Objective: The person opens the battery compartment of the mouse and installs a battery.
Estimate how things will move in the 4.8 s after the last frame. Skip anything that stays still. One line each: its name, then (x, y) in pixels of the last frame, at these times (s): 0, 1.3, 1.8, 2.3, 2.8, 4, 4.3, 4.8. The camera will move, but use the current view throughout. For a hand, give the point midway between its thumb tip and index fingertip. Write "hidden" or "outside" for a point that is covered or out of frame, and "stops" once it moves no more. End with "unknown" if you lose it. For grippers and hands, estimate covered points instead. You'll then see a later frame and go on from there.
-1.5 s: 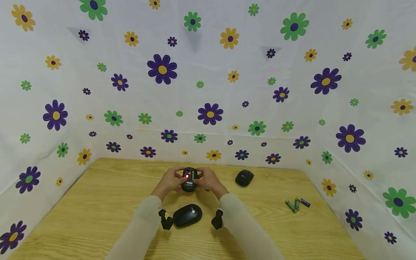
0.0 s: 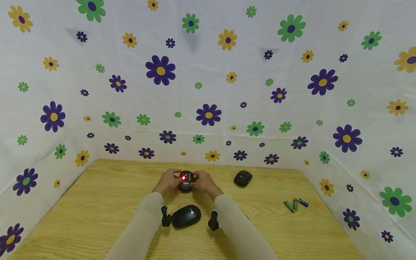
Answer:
large black wireless mouse: (186, 216) (186, 216) (186, 216) (186, 216) (186, 216) (188, 215) (188, 214) (190, 207)
left hand: (183, 174) (189, 192) (191, 204) (190, 205) (190, 205) (189, 214) (190, 213) (191, 207)
right hand: (192, 177) (199, 188) (198, 197) (198, 203) (198, 206) (196, 208) (196, 206) (201, 200)

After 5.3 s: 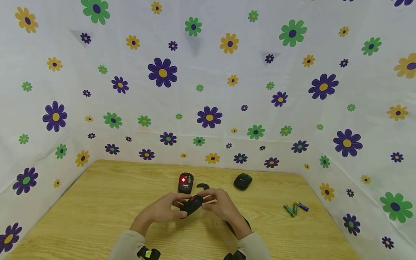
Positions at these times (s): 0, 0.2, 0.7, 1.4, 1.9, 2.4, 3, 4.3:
large black wireless mouse: (191, 205) (191, 204) (192, 204) (194, 206) (196, 207) (196, 210) (195, 209) (190, 215)
right hand: (201, 199) (201, 197) (200, 196) (201, 194) (201, 195) (201, 196) (199, 197) (194, 203)

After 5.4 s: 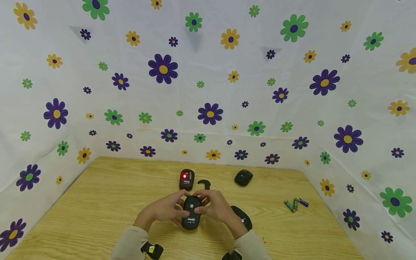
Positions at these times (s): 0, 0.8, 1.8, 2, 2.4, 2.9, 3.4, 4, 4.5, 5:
large black wireless mouse: (191, 212) (192, 213) (192, 211) (190, 213) (183, 210) stops
black battery cover: (194, 201) (195, 201) (196, 196) (198, 193) (201, 194) (199, 207) (199, 213) (200, 216) stops
left hand: (193, 203) (194, 204) (193, 204) (192, 205) (186, 201) stops
right hand: (195, 201) (196, 202) (197, 196) (200, 192) (203, 190) (201, 202) (201, 209) (202, 213) (203, 214) (207, 206)

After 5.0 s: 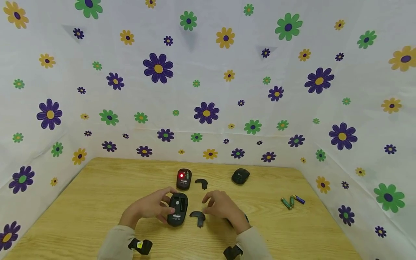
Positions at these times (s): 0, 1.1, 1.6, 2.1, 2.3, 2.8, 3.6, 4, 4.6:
green AA battery: (286, 204) (286, 204) (285, 204) (282, 206) (282, 206) (270, 200) (249, 195) (241, 194) (228, 193)
right hand: (205, 205) (276, 192) (278, 194) (276, 198) (275, 197) (266, 193) (246, 188) (238, 187) (225, 187)

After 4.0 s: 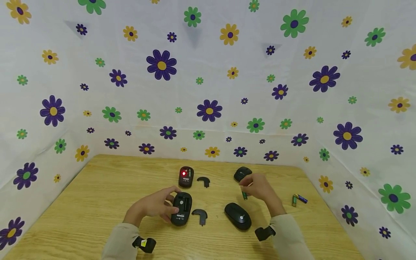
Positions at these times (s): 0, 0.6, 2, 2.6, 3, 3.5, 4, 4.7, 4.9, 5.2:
green AA battery: (244, 193) (231, 192) (193, 199) (187, 202) (186, 204) (185, 205) stops
right hand: (241, 186) (228, 185) (193, 190) (188, 192) stops

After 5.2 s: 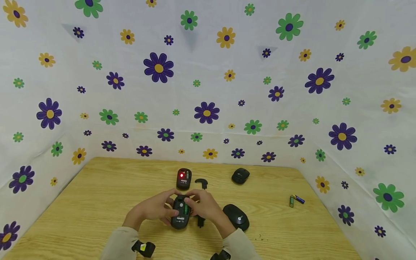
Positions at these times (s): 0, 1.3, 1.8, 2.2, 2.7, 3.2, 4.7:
left hand: (184, 202) (184, 201) (184, 202) (184, 202) (184, 203) (181, 203) (175, 206)
right hand: (186, 196) (186, 196) (187, 196) (188, 196) (187, 198) (185, 199) (181, 205)

